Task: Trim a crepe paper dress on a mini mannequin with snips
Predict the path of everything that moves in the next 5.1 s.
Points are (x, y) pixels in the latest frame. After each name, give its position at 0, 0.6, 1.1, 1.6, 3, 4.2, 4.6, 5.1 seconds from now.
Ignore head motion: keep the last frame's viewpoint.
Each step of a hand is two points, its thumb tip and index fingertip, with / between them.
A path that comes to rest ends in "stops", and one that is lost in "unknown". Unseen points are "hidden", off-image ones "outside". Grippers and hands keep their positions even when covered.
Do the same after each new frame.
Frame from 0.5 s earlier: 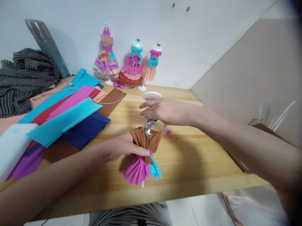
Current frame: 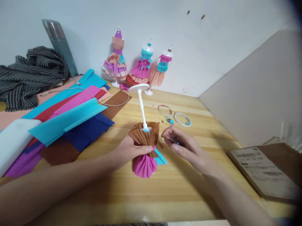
mini mannequin with brown, pink and turquoise crepe dress: (145, 137) (148, 138) (149, 141) stops
blue-handled thread snips: (174, 141) (178, 138) (169, 148) (169, 148) (164, 146) stops
left hand: (158, 148)/(155, 144) (159, 148)/(158, 139) (159, 153)/(157, 143) (159, 151)/(157, 139) (159, 153)/(158, 141) (159, 152)/(160, 140) stops
right hand: (168, 143)/(166, 142) (176, 145)/(169, 135) (164, 151)/(164, 150) (164, 151)/(164, 153) (158, 149)/(162, 150) (158, 147)/(160, 150) (157, 146)/(160, 151) (156, 145)/(162, 152)

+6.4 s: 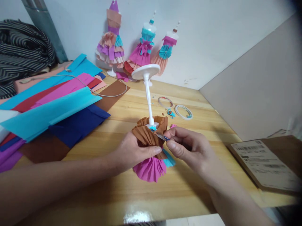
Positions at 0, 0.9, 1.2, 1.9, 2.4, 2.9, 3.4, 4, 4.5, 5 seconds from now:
mini mannequin with brown, pink and turquoise crepe dress: (151, 137) (151, 138) (151, 139) (152, 140) (153, 142) (153, 142) (153, 142) (154, 142) (153, 140) (156, 142)
blue-handled thread snips: (167, 139) (170, 142) (170, 141) (171, 143) (168, 142) (168, 141) (169, 141) (166, 139) (182, 130) (197, 122)
left hand: (163, 148)/(166, 132) (164, 149)/(166, 133) (163, 150)/(165, 136) (164, 151)/(165, 140) (165, 154)/(168, 140) (163, 155)/(164, 140) (162, 155)/(162, 138) (162, 156)/(161, 139) (166, 153)/(165, 140) (168, 159)/(169, 144)

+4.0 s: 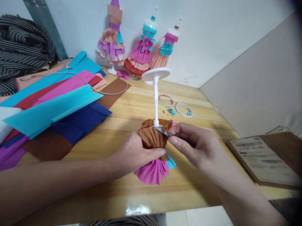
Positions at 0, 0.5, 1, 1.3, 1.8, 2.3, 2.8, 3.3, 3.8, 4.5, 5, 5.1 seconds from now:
mini mannequin with brown, pink and turquoise crepe dress: (155, 138) (155, 136) (158, 138) (161, 139) (158, 138) (157, 141) stops
blue-handled thread snips: (168, 134) (184, 126) (198, 118) (192, 118) (197, 134) (193, 138) (189, 141) (185, 142) stops
left hand: (164, 151)/(162, 135) (168, 148)/(166, 136) (171, 154)/(170, 140) (171, 156)/(170, 143) (162, 156)/(163, 147) (158, 158)/(155, 157) (157, 159)/(156, 153) (158, 161)/(158, 151) (158, 162)/(154, 153) (157, 160)/(155, 152) (157, 160)/(160, 148) (158, 160)/(159, 150)

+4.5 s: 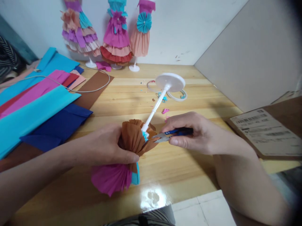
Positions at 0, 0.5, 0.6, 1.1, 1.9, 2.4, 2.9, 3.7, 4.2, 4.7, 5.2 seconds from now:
mini mannequin with brown, pink and turquoise crepe dress: (138, 139) (138, 139) (138, 139) (138, 140) (138, 138) (138, 139) (138, 139) (138, 140) (138, 140) (138, 145) (138, 148)
blue-handled thread snips: (172, 133) (170, 134) (170, 134) (168, 135) (170, 133) (169, 134) (169, 134) (170, 136) (171, 135) (169, 135) (165, 139)
left hand: (139, 159)/(139, 149) (139, 159)/(145, 144) (139, 160)/(143, 146) (140, 159)/(146, 143) (143, 161)/(144, 147) (142, 160)/(145, 147) (142, 160)/(143, 148) (141, 162)/(146, 147) (143, 163)/(146, 149) (142, 169)/(142, 160) (142, 174)/(143, 163)
right hand: (166, 141)/(164, 138) (165, 143)/(165, 143) (164, 143)/(164, 143) (162, 144)/(160, 142) (164, 144)/(161, 140) (164, 144)/(161, 143) (165, 146)/(161, 144) (164, 146)/(161, 145) (166, 145)/(164, 146) (163, 148)/(163, 144) (161, 153)/(154, 144)

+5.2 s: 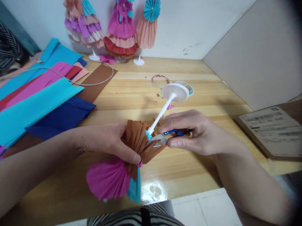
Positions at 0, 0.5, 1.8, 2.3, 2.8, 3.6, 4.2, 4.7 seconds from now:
mini mannequin with brown, pink and turquoise crepe dress: (143, 143) (143, 144) (142, 143) (141, 143) (141, 138) (146, 86) (113, 74) (108, 62)
blue-handled thread snips: (171, 134) (170, 137) (172, 136) (167, 139) (195, 99) (167, 99) (130, 96) (170, 104)
left hand: (147, 168)/(147, 157) (146, 170)/(145, 156) (145, 168)/(153, 152) (144, 167)/(149, 157) (141, 163)/(150, 146) (115, 90)/(123, 62) (120, 41)/(118, 46) (115, 43)/(127, 37)
right hand: (166, 148)/(158, 139) (168, 151)/(155, 141) (171, 151)/(158, 141) (164, 153)/(156, 144) (178, 113)/(175, 96) (152, 101)/(160, 108) (114, 96)/(124, 103) (157, 106)/(153, 111)

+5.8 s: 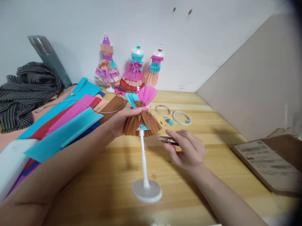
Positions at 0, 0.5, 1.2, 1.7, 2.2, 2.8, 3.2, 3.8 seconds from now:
mini mannequin with brown, pink and turquoise crepe dress: (142, 123) (146, 126) (145, 126) (146, 127) (146, 127) (145, 127) (145, 130) (146, 131)
blue-handled thread snips: (172, 141) (168, 140) (164, 139) (164, 139) (163, 139) (165, 148) (164, 146) (156, 158)
left hand: (143, 108)/(151, 113) (147, 112)/(156, 116) (147, 112)/(155, 116) (148, 112)/(155, 117) (148, 113)/(156, 118) (148, 115)/(154, 117) (151, 117)/(158, 118) (153, 127)/(153, 122)
right hand: (165, 141)/(165, 131) (162, 140)/(164, 131) (160, 140)/(161, 133) (160, 139)/(161, 133) (160, 140)/(161, 134) (162, 148)/(161, 140) (160, 147)/(158, 132) (155, 162)/(149, 145)

